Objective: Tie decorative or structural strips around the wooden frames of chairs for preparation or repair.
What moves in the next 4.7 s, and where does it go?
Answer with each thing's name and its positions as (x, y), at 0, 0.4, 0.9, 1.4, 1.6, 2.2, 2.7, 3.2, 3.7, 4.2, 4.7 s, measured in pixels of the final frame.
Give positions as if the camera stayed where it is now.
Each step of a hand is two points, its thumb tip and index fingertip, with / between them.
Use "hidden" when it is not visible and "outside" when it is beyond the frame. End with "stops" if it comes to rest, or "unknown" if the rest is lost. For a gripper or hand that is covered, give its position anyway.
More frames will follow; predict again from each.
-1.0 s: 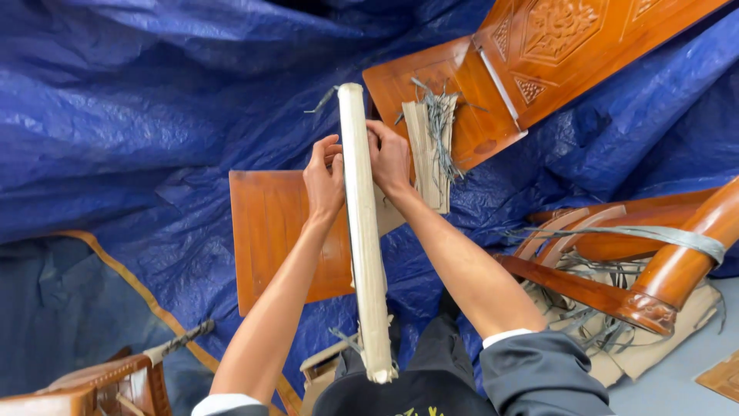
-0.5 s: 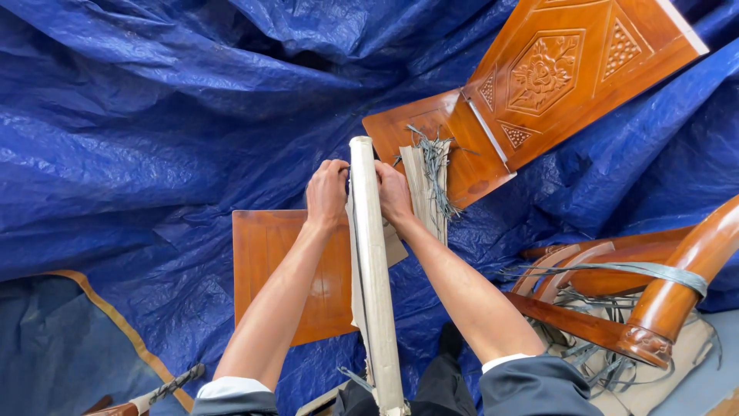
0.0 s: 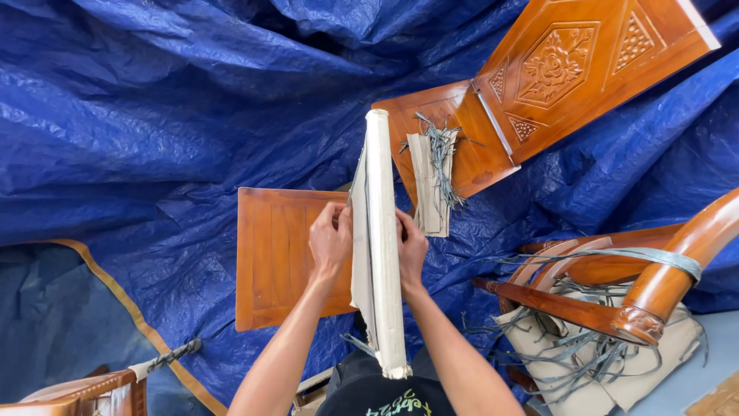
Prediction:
grey plastic tying strip: (353, 206) (360, 259) (376, 277) (386, 278) (394, 293) (390, 289) (394, 281) (400, 274) (402, 275) stops
left hand: (347, 210)/(350, 212) (355, 260)/(358, 261) (365, 273)/(367, 274) (380, 294)/(384, 296) (379, 292)/(385, 294) (393, 309)/(400, 317) (406, 315)/(405, 326) (394, 289)/(399, 282) (403, 292)/(400, 291) (409, 288)/(408, 297) (370, 286)/(374, 283)
right hand: (395, 220)/(389, 210) (398, 266)/(390, 257) (416, 289)/(409, 275) (411, 298)/(393, 292) (406, 295)/(393, 289) (400, 293)/(392, 290) (402, 294)/(389, 287) (403, 299)/(395, 298) (414, 301)/(407, 301) (410, 302)/(409, 307) (427, 290)/(422, 292)

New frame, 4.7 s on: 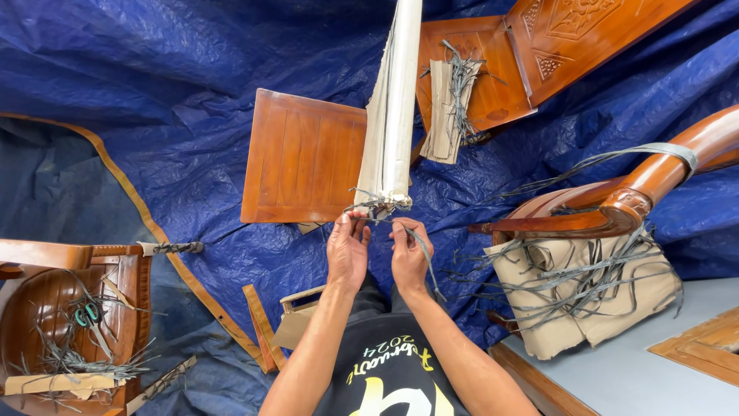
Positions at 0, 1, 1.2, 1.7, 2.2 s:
left hand: (346, 215)/(351, 213) (383, 223)/(378, 217) (378, 221)/(373, 223) stops
right hand: (397, 224)/(393, 227) (394, 225)/(401, 222) (394, 225)/(399, 235) (385, 241)/(375, 242) (384, 227)/(379, 230)

